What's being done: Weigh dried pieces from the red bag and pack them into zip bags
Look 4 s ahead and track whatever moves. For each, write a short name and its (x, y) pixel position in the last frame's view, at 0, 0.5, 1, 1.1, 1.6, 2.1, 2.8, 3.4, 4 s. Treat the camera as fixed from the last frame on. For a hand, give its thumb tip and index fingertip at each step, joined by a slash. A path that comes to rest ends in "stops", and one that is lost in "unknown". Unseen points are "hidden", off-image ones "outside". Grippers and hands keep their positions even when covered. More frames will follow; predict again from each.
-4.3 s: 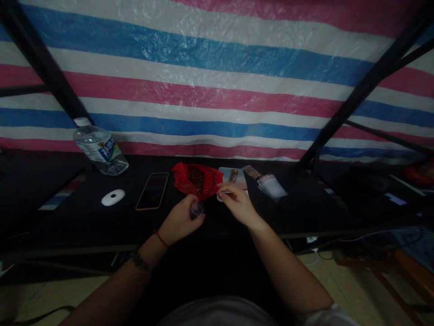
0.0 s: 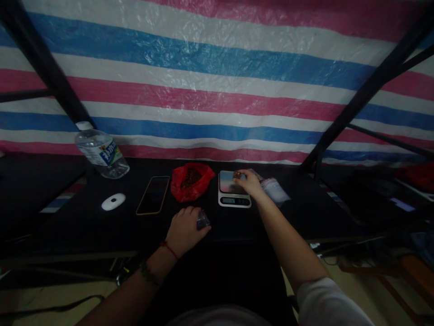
small clear plastic cup: (238, 177) (219, 194) (212, 206) (212, 209) (210, 206) (196, 172) (187, 184) (191, 175) (202, 177)
small clear zip bag: (203, 221) (201, 207) (200, 215) (199, 216) (199, 214) (181, 204) stops
left hand: (208, 227)/(202, 212) (209, 213)/(205, 199) (211, 223)/(204, 207) (211, 224)/(204, 207) (209, 222)/(205, 206) (190, 201)/(186, 199) (188, 199)/(185, 201) (187, 199)/(185, 199) (189, 203)/(185, 200)
right hand: (234, 179)/(236, 173) (216, 204)/(218, 187) (212, 215)/(207, 202) (213, 215)/(207, 204) (214, 215)/(207, 197) (195, 178)/(190, 173) (189, 187)/(186, 188) (193, 184)/(188, 176) (204, 182)/(198, 176)

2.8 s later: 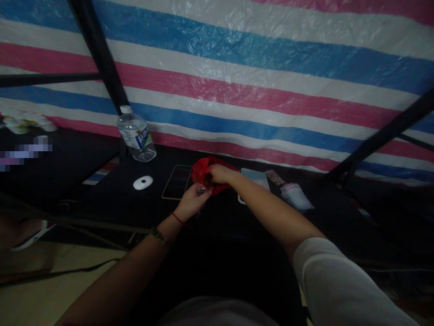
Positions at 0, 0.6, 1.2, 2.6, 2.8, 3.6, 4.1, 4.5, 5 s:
small clear plastic cup: (209, 176) (216, 168) (226, 171) (258, 177) (261, 181) (257, 181) (257, 181) (257, 181) (260, 178)
small clear zip bag: (201, 192) (201, 191) (203, 192) (208, 196) (208, 197) (217, 208) (214, 202) stops
left hand: (212, 191)/(207, 192) (211, 191)/(207, 190) (211, 195)/(207, 191) (216, 200)/(211, 196) (217, 201)/(212, 196) (222, 218)/(220, 202) (223, 206)/(219, 198) stops
right hand: (211, 179)/(207, 179) (216, 177)/(212, 168) (227, 177)/(222, 170) (253, 180)/(254, 175) (256, 183)/(258, 177) (283, 189)/(282, 184) (286, 191)/(283, 189) (281, 188)/(278, 185) (256, 177)/(258, 172)

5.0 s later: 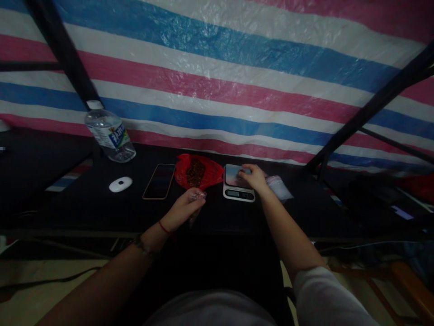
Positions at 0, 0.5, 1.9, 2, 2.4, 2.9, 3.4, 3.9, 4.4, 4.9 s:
small clear plastic cup: (243, 173) (211, 157) (247, 173) (247, 173) (242, 176) (242, 176) (242, 176) (242, 176) (242, 176) (245, 172)
small clear zip bag: (196, 201) (194, 199) (200, 204) (201, 205) (203, 208) (205, 208) (203, 202) (202, 203) stops
left hand: (204, 199)/(202, 196) (203, 201)/(201, 199) (208, 209)/(205, 206) (208, 210)/(206, 207) (210, 213)/(208, 210) (211, 214)/(210, 209) (210, 209)/(208, 192) (208, 209)/(207, 197) (209, 213)/(208, 199) (209, 214)/(207, 201)
right hand: (240, 172)/(241, 167) (206, 165)/(205, 154) (243, 174)/(245, 167) (244, 175)/(246, 167) (248, 175)/(252, 163) (267, 181)/(266, 187) (266, 181)/(265, 188) (265, 181)/(264, 187) (252, 178)/(253, 171) (241, 173)/(241, 166)

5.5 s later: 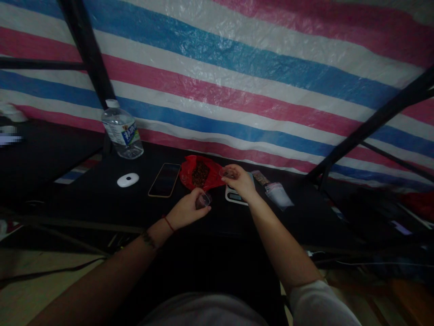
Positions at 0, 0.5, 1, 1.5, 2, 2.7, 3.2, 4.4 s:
small clear plastic cup: (227, 173) (211, 168) (210, 168) (214, 166) (249, 177) (243, 179) stops
right hand: (222, 179)/(224, 169) (211, 172)/(207, 161) (207, 174)/(204, 164) (208, 169)/(210, 160) (246, 175)/(249, 169) (267, 179)/(264, 179) (268, 180)/(263, 180) (253, 179)/(253, 175)

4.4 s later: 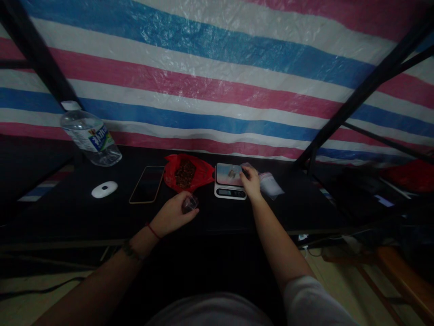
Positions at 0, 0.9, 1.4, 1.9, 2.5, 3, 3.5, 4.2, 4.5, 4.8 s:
small clear plastic cup: (232, 174) (231, 176) (204, 200) (204, 199) (238, 176) (235, 179) stops
small clear zip bag: (190, 205) (191, 207) (191, 207) (193, 208) (188, 204) (189, 200) (195, 203) (203, 214) stops
left hand: (197, 209)/(194, 202) (199, 213)/(196, 203) (202, 214)/(201, 199) (203, 216)/(202, 199) (196, 205)/(197, 191) (198, 206)/(196, 191) (203, 213)/(197, 188) (201, 206)/(200, 204) (197, 202)/(196, 200) (196, 203)/(194, 204)
right hand: (241, 173)/(241, 168) (225, 181)/(229, 172) (202, 208)/(200, 195) (202, 207)/(201, 193) (231, 179)/(236, 171) (232, 179)/(235, 171) (206, 206)/(204, 210) (208, 204)/(209, 206) (208, 203)/(208, 207) (210, 202)/(210, 203)

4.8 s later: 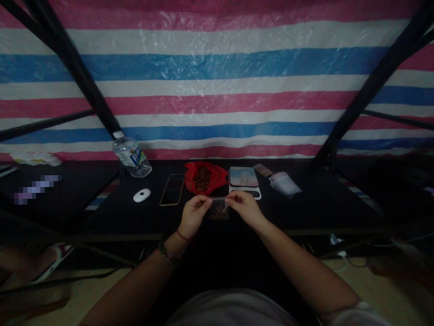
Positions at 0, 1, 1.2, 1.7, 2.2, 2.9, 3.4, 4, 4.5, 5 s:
small clear zip bag: (218, 209) (215, 222) (215, 221) (216, 221) (203, 206) (221, 206) (218, 205) (218, 204) (283, 162) (274, 170)
left hand: (212, 201)/(211, 203) (214, 212)/(213, 214) (215, 213)/(214, 216) (214, 211)/(214, 213) (197, 196)/(195, 199) (220, 208)/(217, 199) (222, 208)/(221, 202) (221, 204)/(221, 204) (215, 200)/(214, 197) (211, 198)/(212, 197)
right hand: (225, 200)/(225, 201) (218, 215)/(218, 219) (218, 214)/(217, 217) (218, 212)/(220, 215) (234, 196)/(236, 192) (218, 210)/(226, 212) (223, 203)/(222, 200) (223, 205)/(222, 202) (285, 166)/(291, 166) (273, 168)/(278, 165)

